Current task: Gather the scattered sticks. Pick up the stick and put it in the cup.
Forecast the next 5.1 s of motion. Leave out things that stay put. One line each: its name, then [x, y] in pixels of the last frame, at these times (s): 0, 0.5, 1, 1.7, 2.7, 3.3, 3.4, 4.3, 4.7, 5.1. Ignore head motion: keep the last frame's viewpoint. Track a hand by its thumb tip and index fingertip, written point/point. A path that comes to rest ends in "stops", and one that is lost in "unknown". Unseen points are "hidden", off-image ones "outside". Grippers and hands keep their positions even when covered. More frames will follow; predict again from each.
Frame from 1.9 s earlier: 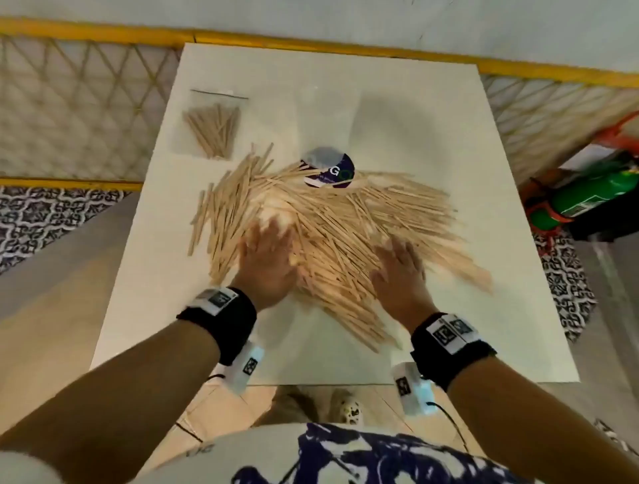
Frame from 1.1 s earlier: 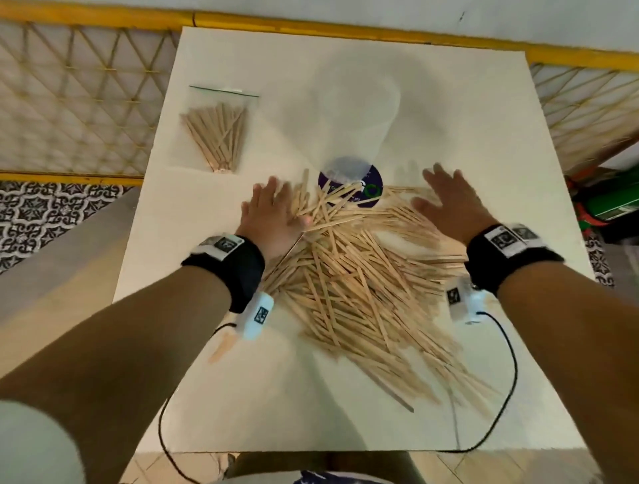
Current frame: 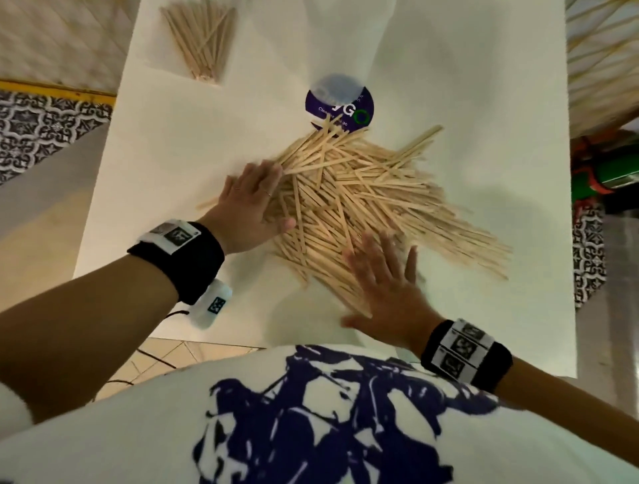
pile of loose wooden sticks: [354, 205] [346, 206] [347, 196] [340, 206] [334, 215] [334, 215] [334, 215] [334, 215] [347, 205] [333, 206]
bundle of wooden sticks: hidden hidden hidden hidden [342, 149] [338, 114] [343, 109] outside [361, 21] [338, 34]
left hand: [295, 223]/[279, 164] [275, 282]/[229, 204] [292, 192]/[246, 139] [281, 197]/[263, 181] [326, 172]/[328, 180] [360, 111]/[354, 95] [358, 100]/[364, 92] [276, 129]/[286, 144] [314, 223]/[287, 164] [293, 229]/[260, 173]
right hand: [338, 318]/[349, 248] [396, 301]/[451, 262] [413, 186]/[426, 144] [394, 177]/[395, 155] [340, 133]/[342, 161] [321, 136]/[314, 139] [311, 131]/[308, 131] outside outside [335, 144]/[298, 119]

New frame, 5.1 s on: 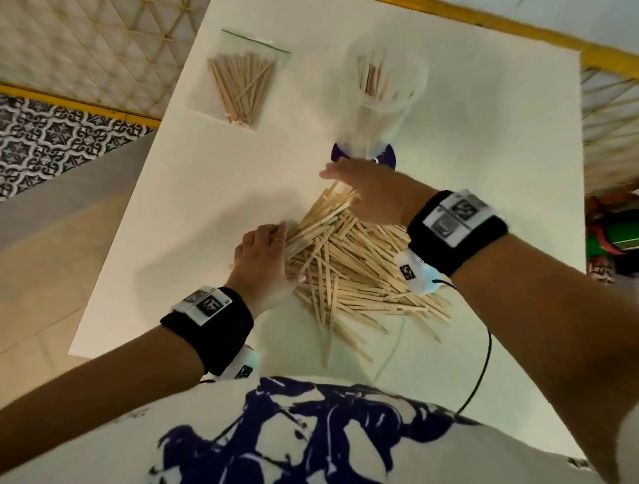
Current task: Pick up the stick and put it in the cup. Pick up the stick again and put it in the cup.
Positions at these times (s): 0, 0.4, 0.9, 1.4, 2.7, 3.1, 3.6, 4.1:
pile of loose wooden sticks: [349, 254] [351, 260] [345, 256] [356, 257] [356, 257] [356, 257] [356, 257] [378, 255]
bundle of wooden sticks: hidden hidden hidden [379, 143] [469, 48] [368, 140] [390, 75] hidden
left hand: [308, 274]/[283, 217] [292, 247]/[291, 218] [281, 224]/[278, 217] [349, 178]/[354, 174] [324, 135]/[342, 157] [336, 170]/[358, 173] [288, 286]/[285, 211] [356, 288]/[359, 223]
right hand: [359, 199]/[325, 173] [377, 228]/[374, 204] [391, 210]/[387, 204] [346, 147]/[360, 155] [421, 54]/[423, 55] [336, 123]/[344, 127] outside [399, 265]/[413, 211]

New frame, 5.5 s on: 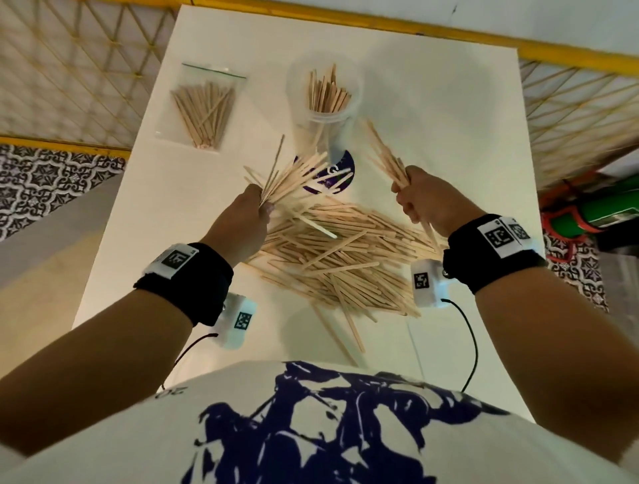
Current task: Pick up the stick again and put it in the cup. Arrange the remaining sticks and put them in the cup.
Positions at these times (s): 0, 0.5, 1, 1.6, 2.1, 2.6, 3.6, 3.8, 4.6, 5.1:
pile of loose wooden sticks: [344, 250] [344, 250] [344, 250] [344, 250] [344, 250] [344, 250] [344, 250] [344, 250] [329, 259] [329, 249]
bundle of wooden sticks: [275, 190] [259, 157] [314, 146] [324, 147] [299, 153] [332, 97] [306, 153] [366, 22] hidden hidden
left hand: [269, 201]/[262, 207] [266, 164]/[272, 173] [315, 160]/[316, 164] [289, 171]/[297, 175] [308, 140]/[309, 131] [267, 159]/[303, 174] [287, 172]/[309, 173] [284, 182]/[296, 197] [313, 234]/[309, 208] [276, 358]/[258, 273]
right hand: [402, 197]/[393, 190] [347, 170]/[343, 176] [309, 151]/[299, 144] [311, 155]/[310, 143] [282, 181]/[281, 181] [284, 102]/[287, 101] [280, 135]/[281, 135] [341, 14]/[342, 11] [320, 209]/[319, 193] [344, 354]/[331, 267]

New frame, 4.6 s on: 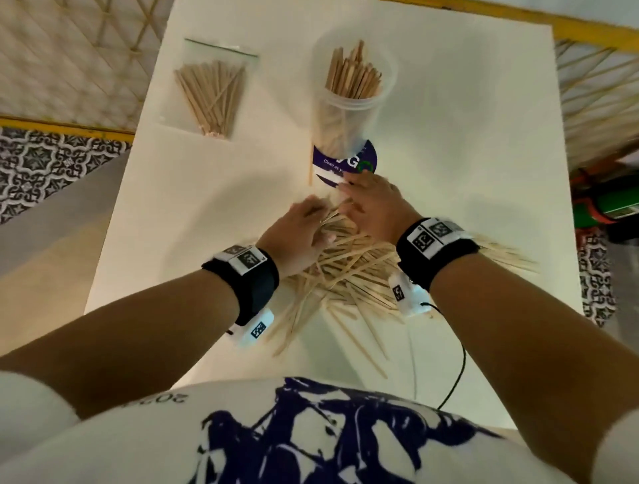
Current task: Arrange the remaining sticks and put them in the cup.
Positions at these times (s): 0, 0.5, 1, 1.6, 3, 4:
pile of loose wooden sticks: [354, 261] [357, 256] [401, 260] [391, 254] [350, 252] [335, 263]
left hand: [335, 233]/[329, 204] [298, 365]/[277, 274] [322, 310]/[321, 218] [364, 252]/[327, 181] [311, 255]/[295, 195] [303, 197]/[301, 200]
right hand: [341, 205]/[339, 187] [368, 361]/[354, 268] [455, 241]/[487, 212] [378, 244]/[404, 180] [382, 246]/[382, 207] [396, 211]/[406, 211]

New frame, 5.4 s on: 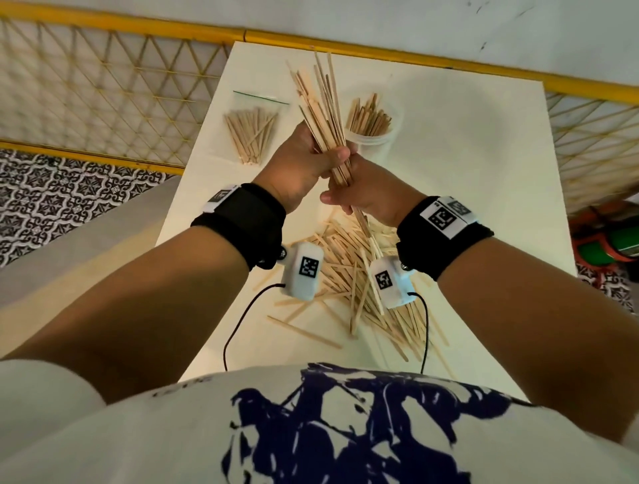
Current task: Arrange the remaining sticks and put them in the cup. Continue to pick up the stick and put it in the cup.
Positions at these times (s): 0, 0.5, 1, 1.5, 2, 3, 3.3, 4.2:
pile of loose wooden sticks: [354, 274] [354, 274] [354, 274] [354, 274] [354, 274] [344, 270] [359, 269] [378, 275]
bundle of wooden sticks: [332, 150] [354, 148] [344, 160] [336, 180] [422, 32] hidden hidden hidden
left hand: [347, 154]/[341, 148] [313, 103]/[336, 127] [320, 188]/[345, 189] [324, 201]/[341, 198] [288, 192]/[306, 201] [338, 316]/[318, 248] [356, 300]/[336, 233] [337, 244]/[342, 232]
right hand: [317, 196]/[320, 175] [323, 152]/[326, 164] [310, 161]/[317, 162] [309, 166]/[320, 156] [406, 11]/[416, 15] [346, 315]/[378, 250] [378, 309]/[411, 251] [398, 268]/[397, 245]

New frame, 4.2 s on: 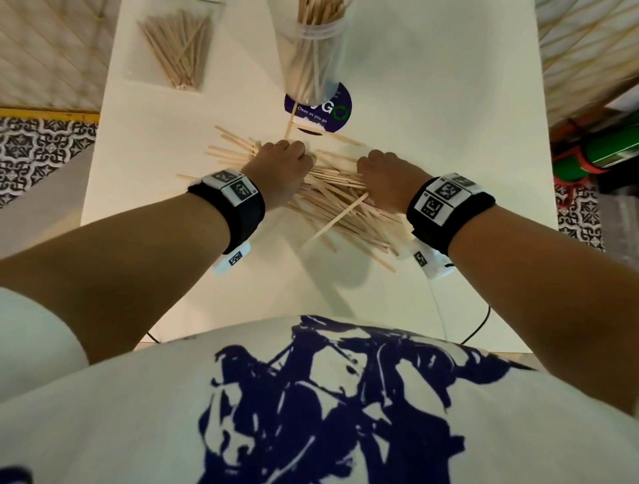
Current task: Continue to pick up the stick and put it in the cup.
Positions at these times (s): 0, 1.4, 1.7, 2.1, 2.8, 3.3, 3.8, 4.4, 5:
pile of loose wooden sticks: [337, 198] [306, 180] stops
bundle of wooden sticks: hidden [316, 126] [312, 131] [276, 84] [292, 65] [276, 93] outside hidden hidden
left hand: [296, 174]/[301, 160] [311, 158]/[319, 145] [290, 110]/[267, 105] [286, 52]/[286, 67] [268, 128]/[291, 122] [269, 127]/[289, 120] [246, 106]/[264, 116] [229, 112]/[243, 118] [214, 154]/[203, 141]
right hand: [367, 195]/[365, 170] [296, 116]/[298, 130] [287, 123]/[292, 136] [264, 132]/[269, 131] [253, 56]/[266, 25] [232, 70]/[245, 57] outside [267, 2]/outside [325, 11]/outside

